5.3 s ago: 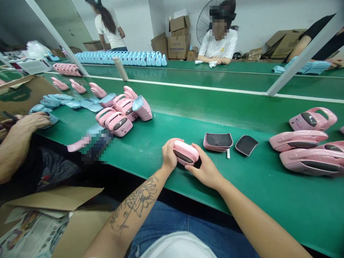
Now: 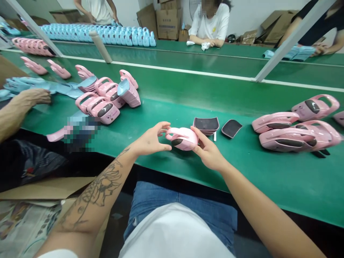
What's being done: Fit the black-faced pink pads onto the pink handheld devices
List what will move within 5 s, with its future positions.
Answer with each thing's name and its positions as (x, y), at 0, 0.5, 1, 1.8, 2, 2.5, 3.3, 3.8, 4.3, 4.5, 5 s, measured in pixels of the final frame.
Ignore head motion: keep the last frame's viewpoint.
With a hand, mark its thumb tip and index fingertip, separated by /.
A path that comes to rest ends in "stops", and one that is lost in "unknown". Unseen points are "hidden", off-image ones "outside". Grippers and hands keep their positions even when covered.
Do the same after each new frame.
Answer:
pink handheld device with handle: (182, 138) (199, 145) (200, 136) (242, 94) (248, 88) stops
left hand: (173, 151)/(173, 126) (191, 155)/(194, 137) (196, 154)/(193, 138) (198, 132)/(196, 116) (197, 131)/(195, 116) (196, 131)/(196, 117) (197, 130)/(196, 116) (195, 130)/(192, 116) (166, 112)/(156, 105) (139, 102)/(118, 101) (138, 100)/(121, 97)
right hand: (191, 145)/(191, 127) (201, 161)/(210, 141) (201, 154)/(205, 141) unknown

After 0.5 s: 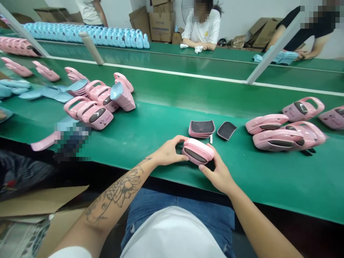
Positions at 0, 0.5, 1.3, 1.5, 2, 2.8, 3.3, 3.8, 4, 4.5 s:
pink handheld device with handle: (198, 152) (199, 145) (237, 99) (242, 92) stops
left hand: (189, 159)/(190, 140) (194, 159)/(190, 142) (195, 135)/(192, 119) (194, 134)/(191, 119) (193, 134)/(192, 120) (194, 134)/(192, 119) (191, 134)/(188, 120) (161, 116)/(151, 109) (134, 106)/(111, 105) (133, 103)/(115, 101)

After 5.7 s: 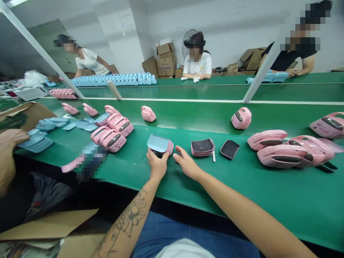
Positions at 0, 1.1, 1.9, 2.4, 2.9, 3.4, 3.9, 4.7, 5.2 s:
stack of black-faced pink pads: (162, 149) (176, 149) (177, 148) (177, 147) (177, 146) (177, 146) (177, 146) (177, 146) (176, 149)
light blue pad: (158, 143) (176, 141) (177, 138) (177, 136) (204, 135) (205, 136) (205, 137) (180, 134) (176, 142)
left hand: (168, 153)/(150, 146) (163, 136)/(171, 137) (163, 133)/(172, 133) (161, 131)/(167, 129) (196, 134)/(194, 131) (199, 137)/(194, 131) (200, 146)/(193, 130) (177, 144)/(172, 126) (172, 151)/(168, 135)
right hand: (173, 154)/(174, 145) (184, 146)/(180, 143) (186, 140)/(183, 137) (187, 139)/(183, 134) (217, 134)/(210, 141) (217, 136)/(211, 141) (219, 137)/(213, 138) (194, 144)/(192, 134) (181, 154)/(184, 143)

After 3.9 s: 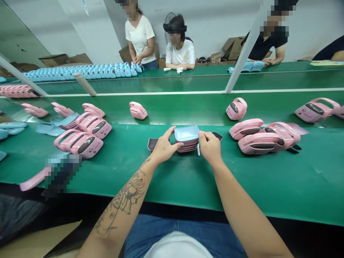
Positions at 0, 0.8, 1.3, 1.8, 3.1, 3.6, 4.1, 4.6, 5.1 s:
pink handheld device with handle: (138, 110) (138, 110) (138, 110) (138, 110) (138, 110) (138, 110) (138, 110) (136, 123) (131, 147)
light blue pad: (187, 133) (160, 133) (159, 141) (158, 142) (52, 162) (55, 158) stops
black-faced pink pad: hidden (189, 138) (189, 138) (189, 138) (189, 138) (188, 139) (185, 138) (185, 132) (183, 139)
left hand: (182, 143)/(175, 126) (157, 144)/(150, 124) (153, 152)/(149, 134) (152, 150)/(148, 134) (53, 161)/(39, 162) (154, 153)/(153, 145) (145, 122)/(140, 117) unknown
right hand: (200, 132)/(195, 134) (174, 143)/(172, 132) (163, 154)/(166, 141) (162, 154)/(163, 143) (201, 146)/(199, 140) (194, 133)/(195, 135) (195, 130)/(194, 133) (200, 123)/(198, 122) (195, 132)/(191, 141)

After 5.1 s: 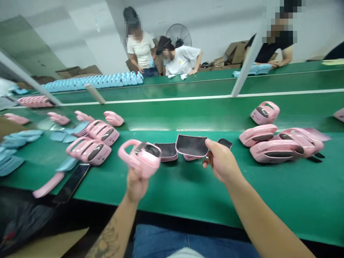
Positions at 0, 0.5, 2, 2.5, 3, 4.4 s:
pink handheld device with handle: (141, 158) (171, 184) (171, 186) (172, 187) (170, 187) (172, 193)
black-faced pink pad: (191, 146) (183, 188) (182, 189) (183, 191) (181, 189) (182, 198)
left hand: (140, 162)/(140, 145) (178, 196)/(162, 166) (182, 210)/(169, 168) (184, 211)/(169, 169) (178, 205)/(166, 170) (176, 197)/(182, 174)
right hand: (205, 140)/(200, 148) (185, 196)/(182, 178) (178, 206)/(184, 172) (177, 208)/(185, 172) (174, 208)/(180, 171) (183, 208)/(179, 186)

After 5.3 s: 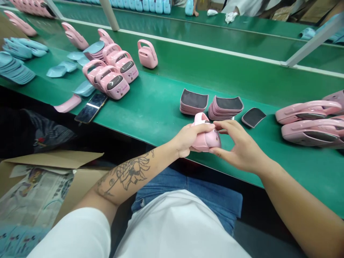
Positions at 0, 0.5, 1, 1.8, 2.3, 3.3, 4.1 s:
pink handheld device with handle: (205, 135) (206, 137) (207, 138) (200, 133) (199, 138) (200, 141) (203, 152)
black-faced pink pad: (213, 138) (213, 143) (214, 143) (201, 135) (199, 143) (199, 152) hidden
left hand: (215, 126)/(213, 129) (214, 131)/(213, 131) (215, 131)/(216, 132) (192, 123)/(203, 124) (188, 129)/(197, 128) (177, 127)/(193, 133) (208, 165)/(206, 140)
right hand: (211, 149)/(211, 124) (206, 152)/(211, 130) (209, 161)/(214, 132) (221, 138)/(203, 143) (207, 151)/(201, 138) (207, 157)/(218, 135) (207, 161)/(212, 139)

